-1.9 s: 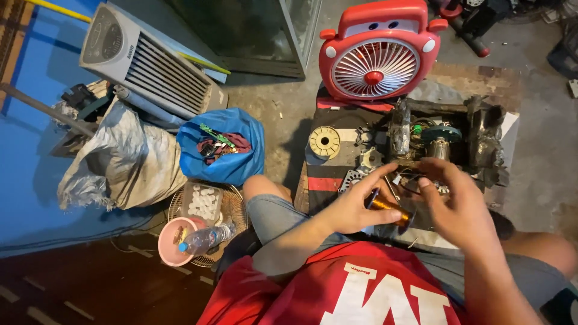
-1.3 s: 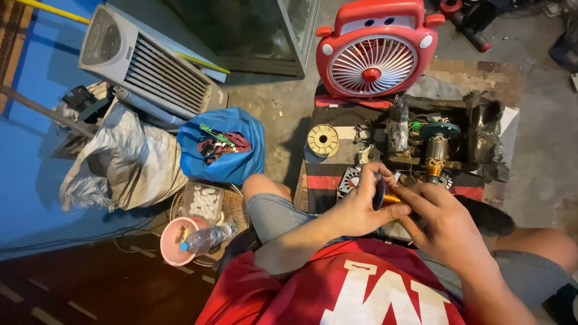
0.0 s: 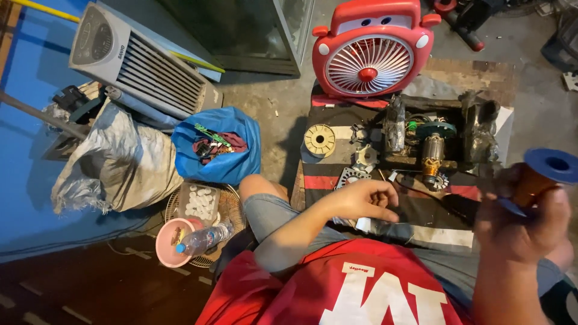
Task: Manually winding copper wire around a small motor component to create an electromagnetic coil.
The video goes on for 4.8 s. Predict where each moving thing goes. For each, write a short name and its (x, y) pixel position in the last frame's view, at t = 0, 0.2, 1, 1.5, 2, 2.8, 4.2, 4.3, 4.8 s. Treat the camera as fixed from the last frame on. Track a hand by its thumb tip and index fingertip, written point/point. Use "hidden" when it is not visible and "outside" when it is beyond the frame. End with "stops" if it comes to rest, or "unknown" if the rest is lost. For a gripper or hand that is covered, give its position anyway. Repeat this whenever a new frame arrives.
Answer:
blue spool of copper wire: (535, 183) (559, 190) (525, 190) (428, 192) (437, 189) (444, 219) (446, 211) (445, 210) (448, 205)
left hand: (393, 217)/(393, 208) (381, 196)/(386, 189) (368, 170)/(370, 174) (380, 182)/(387, 185) (380, 183)/(388, 184) (384, 193)/(389, 192) (388, 197)/(394, 187) (386, 192)/(393, 185) (387, 198)/(398, 192)
right hand: (558, 194)/(536, 170) outside/(565, 194) (537, 197)/(532, 181) (420, 200)/(424, 180) (435, 198)/(435, 181) (451, 231)/(431, 209) (452, 220)/(439, 199) (452, 222)/(438, 201) (457, 217)/(444, 196)

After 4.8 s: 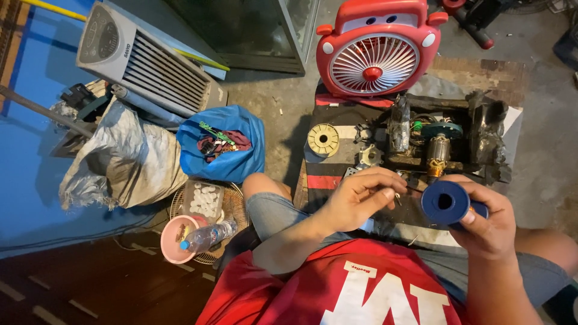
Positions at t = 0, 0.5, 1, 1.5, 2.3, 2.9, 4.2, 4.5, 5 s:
blue spool of copper wire: (453, 206) (462, 203) (459, 189) (443, 190) (361, 170) (263, 124) (256, 125) (356, 162) (371, 168)
left hand: (391, 197)/(402, 192) (392, 193)/(397, 190) (394, 198)/(399, 207) (389, 186)/(382, 148) (354, 166)/(360, 154) (242, 121)/(259, 120) (235, 123)/(252, 117) (334, 150)/(345, 149) (359, 150)/(374, 160)
right hand: (463, 217)/(450, 196) (474, 212)/(459, 185) (466, 197)/(460, 179) (440, 200)/(439, 179) (363, 215)/(371, 190) (487, 206)/(469, 195) (506, 200)/(505, 204) (462, 207)/(480, 165) (400, 201)/(394, 204)

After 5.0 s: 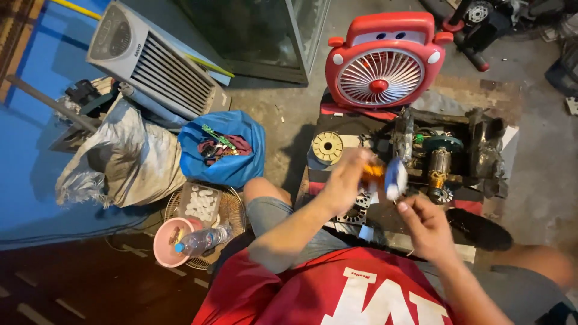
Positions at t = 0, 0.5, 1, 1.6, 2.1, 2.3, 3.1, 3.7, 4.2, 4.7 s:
blue spool of copper wire: (377, 175) (386, 216) (382, 203) (383, 178) (387, 215) (385, 215) (379, 220) (379, 248) (374, 279) (374, 261)
left hand: (366, 157)/(379, 168) (383, 191)/(375, 191) (383, 192)/(368, 189) (381, 176)/(367, 163) (380, 212)/(386, 195) (378, 224)/(385, 202) (384, 208)/(382, 209) (383, 233)/(391, 224) (384, 267)/(390, 268) (378, 247)/(382, 247)
right hand: (402, 210)/(396, 212) (405, 203)/(399, 208) (394, 210)/(390, 218) (406, 211)/(397, 212) (411, 197)/(406, 201) (410, 198)/(403, 198) (420, 207)/(420, 201) (401, 226)/(400, 218) (409, 225)/(408, 224) (391, 251)/(392, 243)

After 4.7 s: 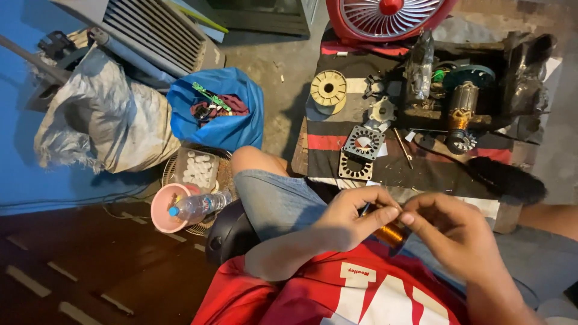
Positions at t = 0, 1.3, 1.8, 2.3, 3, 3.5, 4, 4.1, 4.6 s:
blue spool of copper wire: (387, 231) (374, 219) (344, 188) (361, 214) (356, 211) (361, 216) (363, 227) (365, 237) (373, 223)
left hand: (392, 215)/(396, 214) (372, 195)/(377, 195) (335, 166)/(341, 164) (362, 189)/(367, 192) (355, 190)/(358, 191) (362, 198)/(363, 198) (368, 212)/(373, 211) (370, 226)/(373, 227) (372, 212)/(375, 212)
right hand: (408, 220)/(408, 211) (422, 214)/(425, 195) (445, 213)/(439, 211) (475, 176)/(478, 169) (509, 174)/(471, 210) (476, 197)/(493, 207) (481, 191)/(472, 180) (477, 179)/(467, 169) (431, 181)/(470, 135)

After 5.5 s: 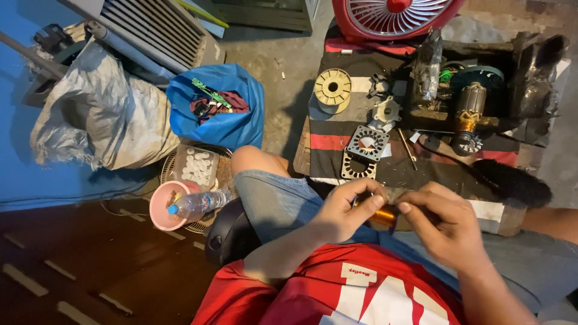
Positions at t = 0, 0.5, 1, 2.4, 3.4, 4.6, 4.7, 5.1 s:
blue spool of copper wire: (380, 215) (383, 221) (383, 220) (385, 225) (386, 220) (386, 221) (386, 226) (386, 230)
left hand: (379, 202)/(384, 202) (385, 210)/(390, 211) (385, 207)/(388, 209) (386, 209)/(390, 209) (386, 207)/(389, 203) (387, 209)/(393, 203) (390, 214)/(396, 208) (391, 214)/(395, 210)
right hand: (404, 209)/(401, 203) (415, 197)/(413, 197) (415, 217)/(404, 202) (406, 212)/(407, 205) (408, 212)/(411, 206) (418, 203)/(416, 190) (413, 203)/(407, 182) (420, 193)/(415, 201)

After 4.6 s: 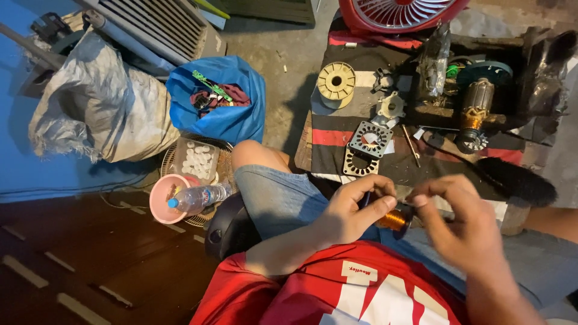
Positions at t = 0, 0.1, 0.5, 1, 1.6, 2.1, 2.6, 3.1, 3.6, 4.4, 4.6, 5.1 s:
left hand: (391, 205)/(396, 199) (393, 210)/(399, 204) (394, 211)/(398, 206) (389, 202)/(395, 190) (388, 200)/(395, 197) (392, 202)/(393, 189) (393, 196)/(397, 193) (390, 206)/(399, 203) (391, 204)/(397, 189) (401, 204)/(396, 188) (399, 194)/(393, 199) (396, 199)/(401, 195)
right hand: (422, 200)/(420, 186) (417, 199)/(411, 178) (424, 189)/(419, 198) (417, 194)/(412, 201) (418, 219)/(407, 190) (415, 205)/(416, 202) (405, 205)/(409, 196) (414, 210)/(414, 207) (415, 212)/(417, 208) (413, 199)/(415, 193) (412, 197)/(416, 192) (419, 197)/(418, 192)

